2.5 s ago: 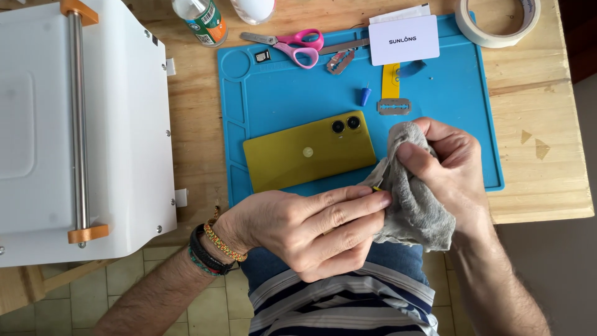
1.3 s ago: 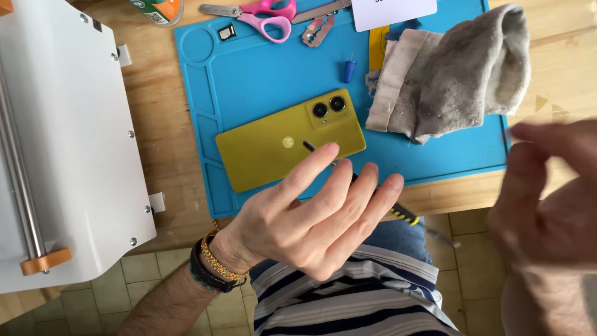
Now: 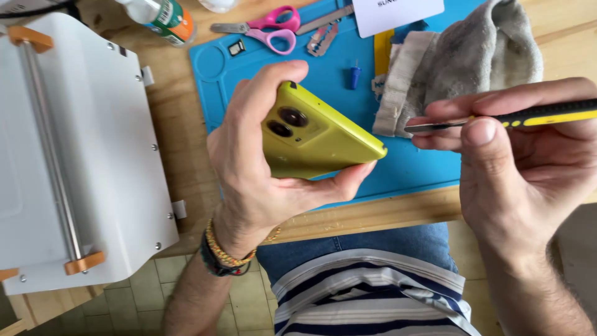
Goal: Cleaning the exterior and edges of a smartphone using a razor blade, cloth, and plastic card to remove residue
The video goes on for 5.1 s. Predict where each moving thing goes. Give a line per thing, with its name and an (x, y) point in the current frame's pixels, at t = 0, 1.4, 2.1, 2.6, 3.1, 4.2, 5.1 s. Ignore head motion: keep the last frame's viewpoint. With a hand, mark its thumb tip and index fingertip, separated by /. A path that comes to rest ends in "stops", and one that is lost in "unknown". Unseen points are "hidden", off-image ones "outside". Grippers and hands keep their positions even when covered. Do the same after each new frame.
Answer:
yellow-green smartphone: (312, 138) (338, 133) (337, 141) (327, 132) (249, 113) (163, 176) (126, 204)
yellow and black pry tool: (532, 117) (477, 181) (489, 187) (501, 114) outside (45, 51) (22, 86)
left hand: (376, 154)/(295, 75) (393, 139)/(326, 77) (391, 144)/(327, 85) (381, 129)/(304, 69) (318, 101)/(193, 46) (84, 86)/(83, 40) (68, 149)/(126, 99)
right hand: (482, 117)/(488, 106) (477, 187)/(470, 186) (471, 181)/(478, 179) (451, 117)/(426, 112) (246, 37)/(265, 9) (194, 117)/(168, 44) (398, 4)/outside

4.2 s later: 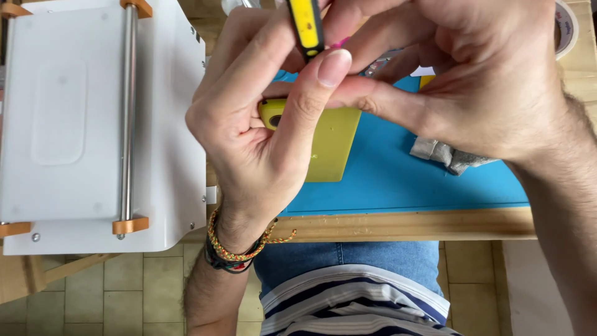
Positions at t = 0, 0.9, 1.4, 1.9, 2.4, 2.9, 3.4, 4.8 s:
yellow-green smartphone: (326, 140) (321, 151) (317, 151) hidden hidden hidden (366, 126) (278, 185)
yellow and black pry tool: (305, 23) (279, 43) (347, 38) (464, 28) (471, 31) (483, 32) (493, 31) (448, 24)
white SUNLONG plastic card: (423, 71) (423, 71) (480, 55) (507, 120) (487, 128) (475, 128) (482, 129) (475, 127)
left hand: (331, 54)/(325, 23) (311, 96)/(326, 73) (343, 101)/(353, 81) (431, 85)/(429, 55) (433, 89)/(432, 53) (448, 78)/(444, 41) (461, 71)/(457, 35) (437, 73)/(450, 42)
right hand: (335, 102)/(341, 42) (450, 59)/(458, 19) (479, 59)/(483, 26) (489, 133)/(479, 109) (491, 142)/(472, 109) (482, 137)/(458, 106) (447, 120)/(441, 112) (445, 127)/(435, 129)

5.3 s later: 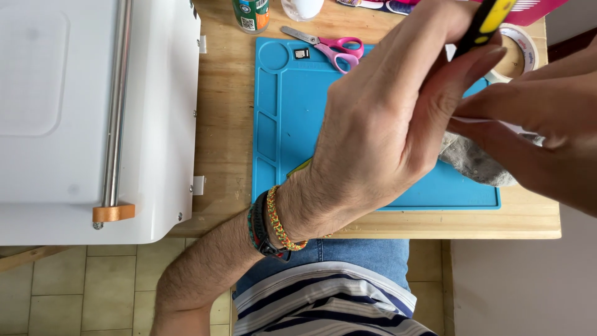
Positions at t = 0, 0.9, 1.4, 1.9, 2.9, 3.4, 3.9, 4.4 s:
yellow-green smartphone: (300, 168) (447, 134) (440, 135) (417, 139) (387, 213) (362, 172) (273, 205) (264, 219)
yellow and black pry tool: (494, 17) (468, 7) outside outside hidden hidden (325, 120) (325, 120)
white SUNLONG plastic card: (476, 120) (483, 106) (560, 106) (559, 100) (464, 97) (454, 51) (233, 60) (253, 78)
clear bottle with pink and white label: (302, 8) (302, 8) (302, 8) (302, 8) (302, 8) (302, 8) outside outside
left hand: (476, 54)/(481, 39) (482, 55)/(455, 69) (461, 38)/(447, 46) (370, 46)/(381, 36) (457, 124)/(457, 91) (384, 157)/(385, 105) (257, 178)/(278, 128) (217, 148)/(289, 119)
right hand: (446, 122)/(441, 125) (434, 117)/(451, 102) (454, 185)/(478, 135) (489, 134)/(486, 138) (429, 178)/(418, 162) (413, 139)/(401, 127) unknown

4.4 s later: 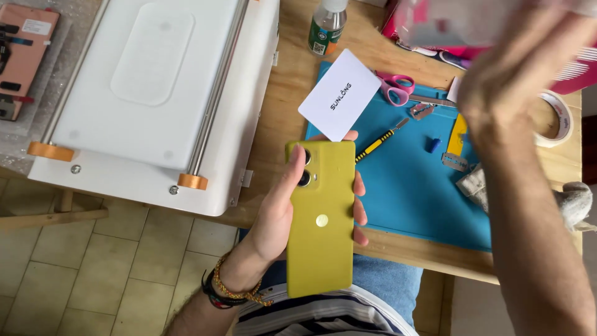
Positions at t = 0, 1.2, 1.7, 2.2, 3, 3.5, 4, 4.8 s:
yellow-green smartphone: (321, 219) (395, 224) (361, 243) (358, 223) (441, 201) (399, 167) (438, 76) (411, 103)
white SUNLONG plastic card: (340, 95) (473, 129) (434, 147) (428, 120) (587, 104) (544, 195) (458, 189) (440, 200)
clear bottle with pink and white label: (457, 21) (559, 209) (457, 112) (374, 32) (374, 32) (374, 32) hidden hidden
left hand: (297, 147)/(357, 136) (400, 144)/(456, 182) (374, 169)/(417, 218) (337, 140)/(412, 203) (480, 242)/(431, 135) (436, 176)/(425, 103) (462, 77)/(496, 88) (388, 92)/(446, 100)
right hand: (511, 28)/(504, 12) (583, 225)/(588, 115) unknown

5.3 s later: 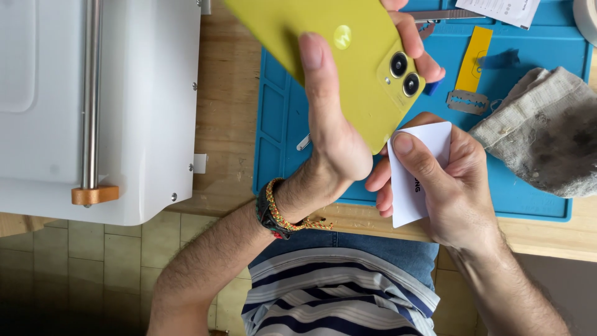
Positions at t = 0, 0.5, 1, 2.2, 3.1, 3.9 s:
yellow-green smartphone: (342, 42) (339, 39) (345, 38) (345, 42) (323, 39) (336, 49)
left hand: (302, 46)/(396, 17) (303, 38)/(396, 15) (313, 32)/(399, 19) (322, 46)/(397, 20) (317, 34)/(385, 16) (269, 34)/outside
right hand: (400, 137)/(399, 152) (403, 138)/(407, 152) (402, 137)/(404, 152) (396, 144)/(400, 162) (413, 133)/(403, 146) (396, 147)/(404, 156)

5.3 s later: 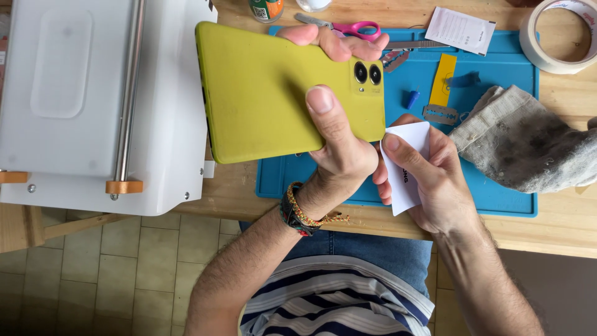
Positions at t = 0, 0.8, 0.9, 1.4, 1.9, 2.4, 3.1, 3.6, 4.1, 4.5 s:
yellow-green smartphone: (298, 93) (310, 112) (319, 58) (326, 77) (345, 111) (356, 110) (358, 123) (323, 119) (400, 128) (430, 108)
white SUNLONG plastic card: (406, 168) (412, 163) (406, 169) (413, 166) (430, 152) (433, 168) (435, 168) (466, 157) (452, 154) (495, 137)
left hand: (322, 88)/(355, 53) (359, 74)/(348, 50) (360, 46)/(366, 7) (379, 53)/(375, 26) (388, 112)/(402, 159) (350, 124)/(362, 68) (322, 131)/(353, 80) (291, 115)/(302, 79) (456, 184)/(394, 101) (418, 182)/(387, 75)
right hand: (387, 138)/(392, 152) (397, 133)/(399, 147) (389, 142)/(391, 149) (397, 133)/(394, 154) (421, 115)/(416, 132) (421, 136)/(423, 148) (425, 136)/(427, 149) (476, 122)/(465, 131) (435, 137)/(439, 113) (463, 118)/(489, 95)

